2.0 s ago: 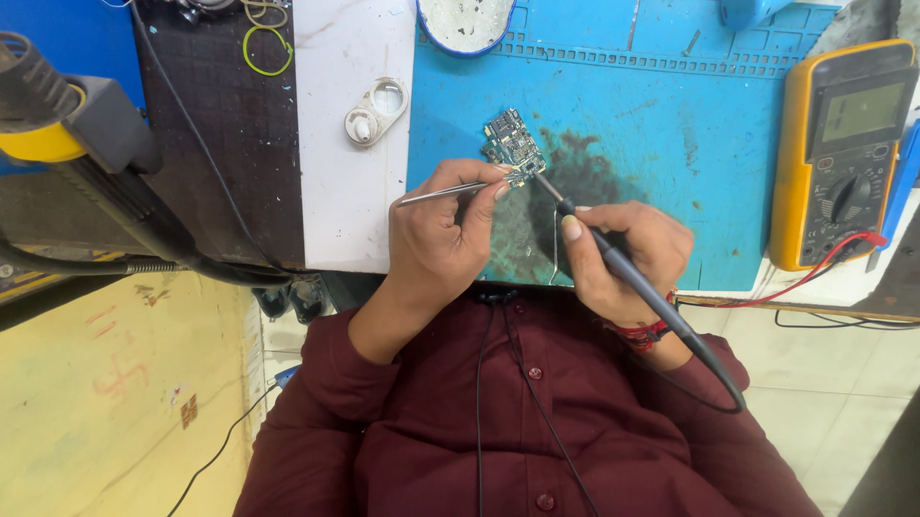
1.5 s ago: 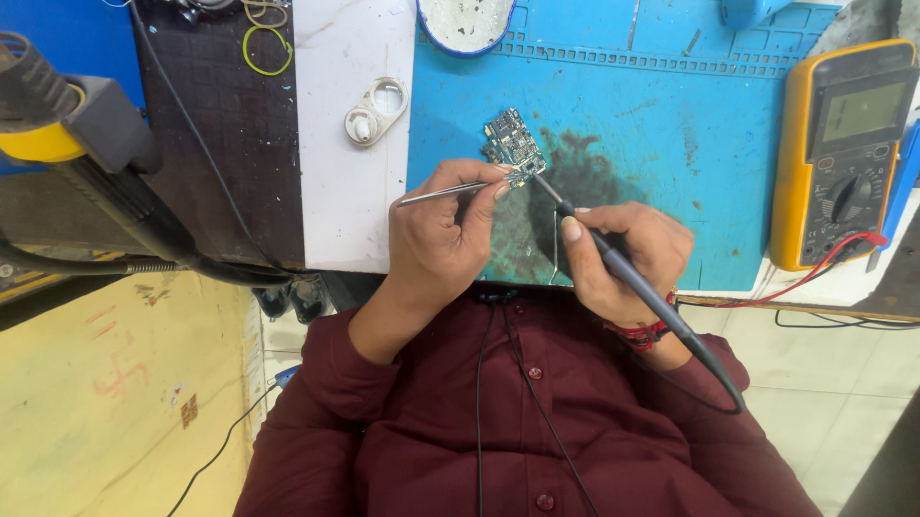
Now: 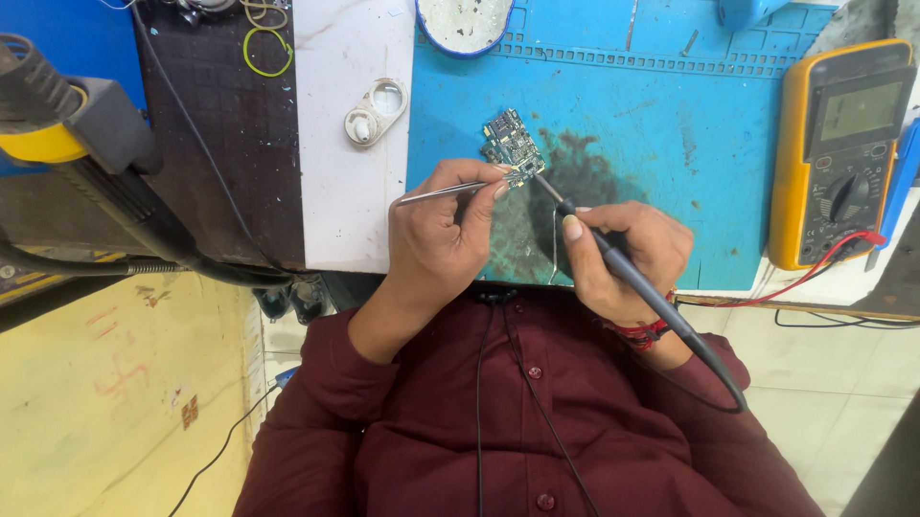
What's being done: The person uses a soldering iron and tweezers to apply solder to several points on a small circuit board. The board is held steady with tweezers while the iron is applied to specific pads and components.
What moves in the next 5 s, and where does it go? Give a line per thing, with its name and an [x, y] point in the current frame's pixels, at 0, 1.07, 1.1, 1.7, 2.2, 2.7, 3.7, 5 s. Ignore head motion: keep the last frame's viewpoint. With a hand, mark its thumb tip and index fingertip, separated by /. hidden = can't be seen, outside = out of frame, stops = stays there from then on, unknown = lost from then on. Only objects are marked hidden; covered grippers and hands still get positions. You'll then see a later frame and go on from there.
soldering iron: [620, 266] [622, 264] [624, 264] [625, 263] [624, 264] [626, 265] [542, 221] [628, 264]
metal tweezers: [454, 190] [454, 190] [454, 190] [454, 188] [454, 188] [455, 190] [400, 187] [461, 171]
small circuit board: [512, 148] [512, 146] [512, 146] [512, 145] [512, 145] [513, 148] [495, 171] [520, 177]
left hand: [499, 181]/[492, 173] [500, 181]/[493, 170] [500, 181]/[492, 170] [500, 178]/[492, 170] [499, 178]/[492, 170] [500, 181]/[493, 173] [447, 179]/[432, 160] [510, 168]/[502, 163]
right hand: [569, 216]/[586, 218] [573, 213]/[590, 218] [573, 213]/[591, 218] [574, 212]/[592, 217] [573, 214]/[590, 219] [577, 212]/[591, 217] [515, 207]/[512, 155] [578, 212]/[590, 212]

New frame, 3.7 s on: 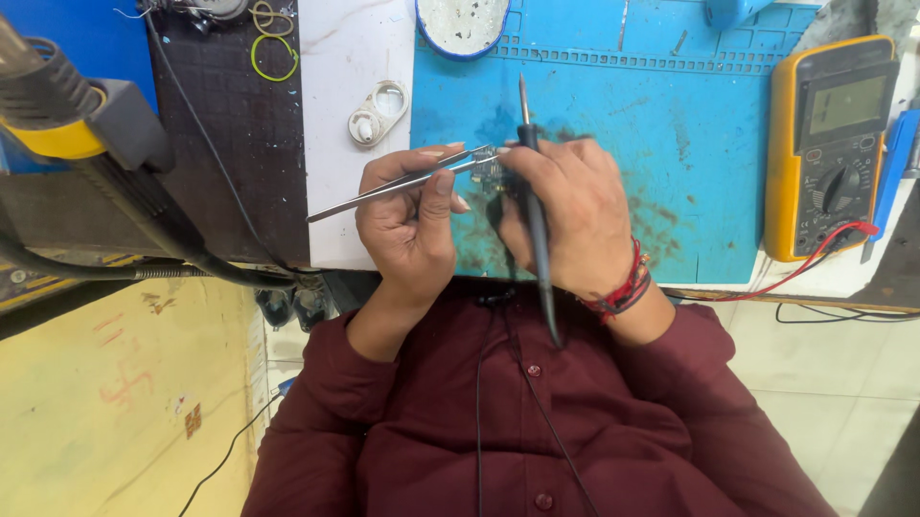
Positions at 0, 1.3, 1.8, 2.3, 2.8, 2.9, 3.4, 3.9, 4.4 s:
soldering iron: [536, 215] [621, 257] stops
metal tweezers: [400, 185] [458, 169] stops
small circuit board: [490, 168] [515, 174] stops
left hand: [445, 177]/[430, 159] [505, 166]/[497, 161] stops
right hand: [510, 203]/[506, 152] [572, 208]/[583, 208] stops

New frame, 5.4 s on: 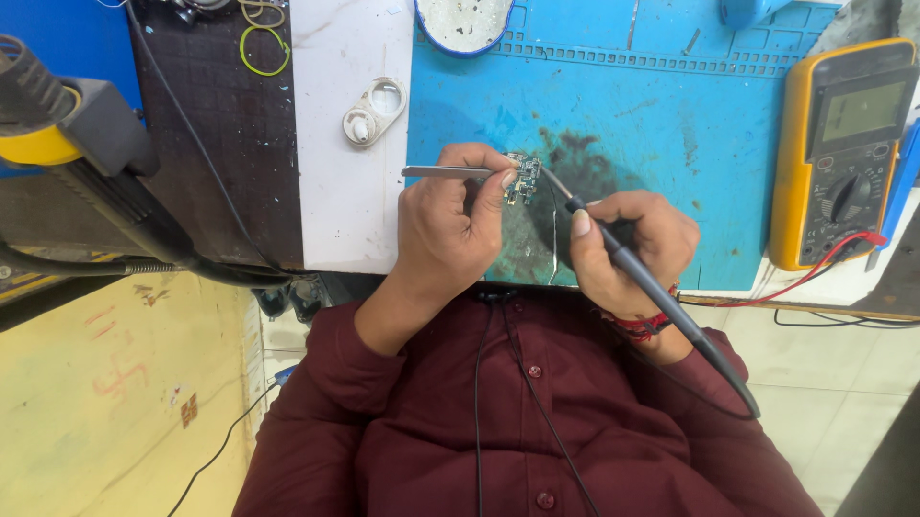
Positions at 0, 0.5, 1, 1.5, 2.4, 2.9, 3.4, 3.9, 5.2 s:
soldering iron: [630, 264] [635, 244] [641, 261] [636, 262] stops
right hand: [584, 212]/[600, 212] [583, 208]/[609, 189] [589, 210]/[601, 215] [584, 210]/[597, 218] stops

